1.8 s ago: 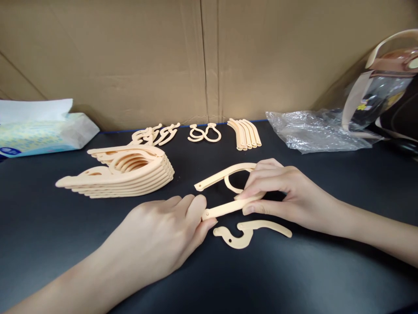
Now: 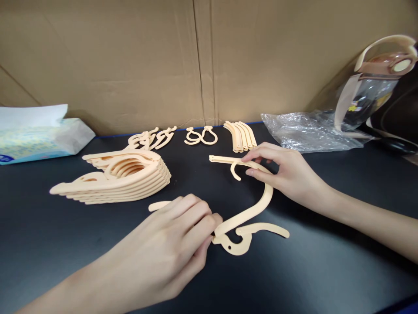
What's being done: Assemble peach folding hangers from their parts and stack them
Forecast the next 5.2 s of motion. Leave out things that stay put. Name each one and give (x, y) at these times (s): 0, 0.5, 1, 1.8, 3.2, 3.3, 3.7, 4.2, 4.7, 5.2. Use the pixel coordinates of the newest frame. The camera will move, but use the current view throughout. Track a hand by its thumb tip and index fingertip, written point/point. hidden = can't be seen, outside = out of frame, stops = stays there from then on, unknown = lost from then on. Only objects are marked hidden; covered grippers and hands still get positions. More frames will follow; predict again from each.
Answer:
peach folding hanger body with hook: (256, 189) (257, 188) (256, 188) (250, 185) (248, 183) (248, 183) (248, 184) (246, 183) (234, 180) (234, 179)
peach hanger arm extension: (163, 206) (174, 196) (204, 192) (212, 186) (227, 201) (227, 201) (222, 203) (214, 197) (212, 178) (216, 173)
left hand: (208, 232)/(224, 228) (205, 227)/(228, 217) (194, 219)/(224, 214) (199, 216)/(217, 212) (206, 220)/(224, 211) (205, 219)/(225, 211) (206, 219)/(226, 213) (202, 208)/(210, 208) (205, 212)/(213, 197) (212, 224)/(217, 199)
right hand: (249, 169)/(242, 165) (247, 168)/(243, 167) (249, 167)/(244, 170) (244, 172)/(242, 167) (247, 169)/(239, 168) (247, 169)/(239, 169) (246, 170)/(240, 170) (245, 172)/(239, 169) (241, 179)/(233, 173) (241, 180)/(233, 174)

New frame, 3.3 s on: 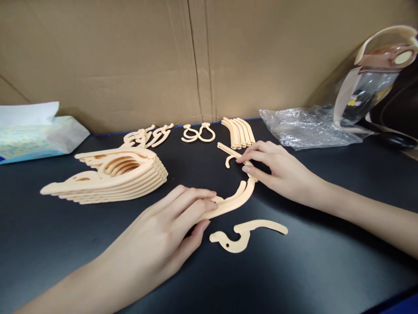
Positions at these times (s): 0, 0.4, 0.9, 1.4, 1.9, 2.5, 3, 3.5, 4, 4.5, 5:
peach folding hanger body with hook: (246, 181) (246, 181) (243, 180) (232, 177) (232, 176) (227, 180) (208, 192) (205, 193) (205, 196) stops
peach hanger arm extension: (224, 199) (219, 201) (211, 195) (209, 176) (212, 170) (212, 168) (213, 174) (215, 180) (217, 178) stops
left hand: (202, 218)/(221, 209) (202, 218)/(223, 211) (198, 206)/(206, 206) (202, 210)/(209, 195) (208, 222)/(214, 197) (209, 224)/(213, 191) (209, 216)/(212, 191) (205, 213)/(207, 194) (204, 213)/(208, 189) (204, 213)/(206, 197) (203, 211)/(205, 187)
right hand: (245, 166)/(237, 166) (244, 167)/(238, 167) (242, 169)/(236, 166) (239, 176)/(231, 171) (239, 177)/(230, 171) (237, 178)/(230, 173) (237, 186)/(226, 179) (238, 204)/(223, 204) (240, 255)/(223, 226) (244, 272)/(239, 246) (249, 237)/(262, 242)

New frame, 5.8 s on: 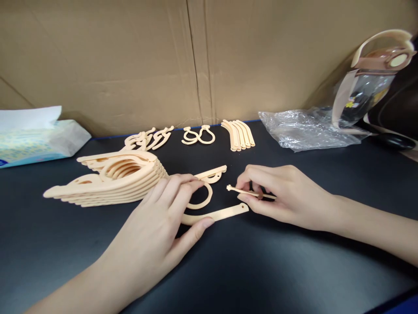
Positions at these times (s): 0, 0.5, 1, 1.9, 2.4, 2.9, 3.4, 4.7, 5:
left hand: (206, 216)/(207, 190) (206, 220)/(206, 225) (201, 215)/(203, 221) (201, 211)/(199, 220) (203, 212)/(208, 211) (202, 214)/(211, 213) (204, 215)/(209, 217) stops
right hand: (242, 195)/(244, 196) (238, 197)/(249, 202) (240, 195)/(241, 201) (237, 201)/(255, 204) (238, 204)/(256, 205) (238, 205)/(246, 200) (238, 206)/(251, 205) stops

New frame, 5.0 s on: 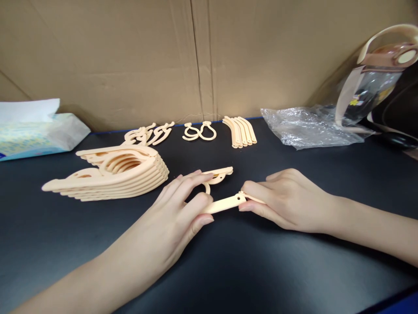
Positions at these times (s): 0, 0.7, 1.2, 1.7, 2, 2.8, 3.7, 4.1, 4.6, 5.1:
peach folding hanger body with hook: (210, 197) (211, 199) (211, 200) (211, 200) (210, 200) (205, 199) stops
peach hanger arm extension: (217, 179) (219, 181) (218, 180) (219, 181) (218, 181) (211, 172) (208, 172) (209, 173) (208, 170) (207, 167)
peach hanger arm extension: (254, 198) (253, 205) (253, 208) (253, 208) (253, 209) (258, 211) (250, 197) (245, 183) (249, 178) (234, 181)
left hand: (208, 212)/(210, 215) (207, 213)/(211, 215) (207, 212)/(213, 214) (207, 213)/(212, 215) (207, 213)/(210, 217) (208, 216)/(212, 200) (212, 218)/(198, 208) (211, 216)/(203, 200) (211, 217)/(204, 182) (213, 221)/(205, 177)
right hand: (243, 203)/(255, 203) (242, 206)/(259, 202) (243, 207)/(258, 202) (242, 207)/(257, 202) (242, 210)/(257, 203) (241, 222)/(261, 209) (257, 193)/(251, 203) (257, 179)/(243, 192) (247, 185)/(246, 185) (242, 209)/(248, 196)

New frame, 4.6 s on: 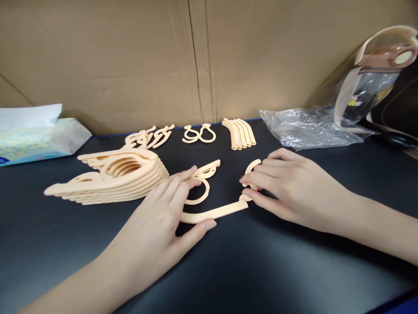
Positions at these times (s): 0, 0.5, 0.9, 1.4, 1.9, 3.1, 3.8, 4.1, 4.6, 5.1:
peach hanger arm extension: (208, 173) (206, 170) (203, 166) (200, 164) (200, 164) (203, 166) stops
peach hanger arm extension: (248, 180) (233, 183) (237, 189) (237, 206) (234, 213) (236, 208) stops
left hand: (211, 219)/(204, 184) (213, 223)/(205, 179) (216, 226)/(203, 178) (218, 231)/(200, 175) (217, 228)/(202, 175) (214, 223)/(203, 178) (210, 217)/(204, 179) stops
right hand: (246, 187)/(245, 187) (242, 211)/(248, 198) (241, 216)/(248, 200) (242, 226)/(255, 216) (244, 224)/(254, 225) (244, 215)/(247, 218) (246, 218)/(240, 213) (245, 220)/(238, 213) (246, 223)/(239, 215) (246, 219)/(239, 215)

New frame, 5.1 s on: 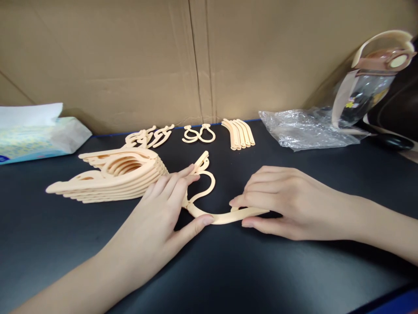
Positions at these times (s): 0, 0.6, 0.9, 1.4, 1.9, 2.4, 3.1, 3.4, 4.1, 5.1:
peach folding hanger body with hook: (204, 196) (206, 200) (210, 202) (211, 204) (212, 206) (215, 204) (238, 220) (240, 215) (230, 213) (225, 208)
peach hanger arm extension: (204, 165) (208, 168) (216, 174) (220, 180) (223, 183) (225, 182) (217, 205) (216, 212) (208, 215) (204, 220)
peach hanger arm extension: (234, 208) (233, 211) (233, 206) (230, 200) (232, 197) (235, 197) (233, 191) (224, 190) (216, 195) (208, 201)
left hand: (209, 216)/(203, 178) (210, 218)/(206, 179) (211, 222)/(211, 182) (212, 223)/(215, 189) (208, 222)/(215, 189) (207, 222)/(216, 192) (203, 215)/(223, 202) (209, 221)/(218, 202) (214, 227)/(216, 191) (215, 230)/(209, 203)
right hand: (244, 217)/(237, 214) (244, 219)/(239, 215) (243, 216)/(236, 208) (241, 212)/(235, 201) (240, 208)/(235, 195) (237, 198)/(231, 169) (239, 189)/(233, 165) (238, 220)/(221, 182) (239, 246)/(219, 192) (235, 206)/(259, 207)

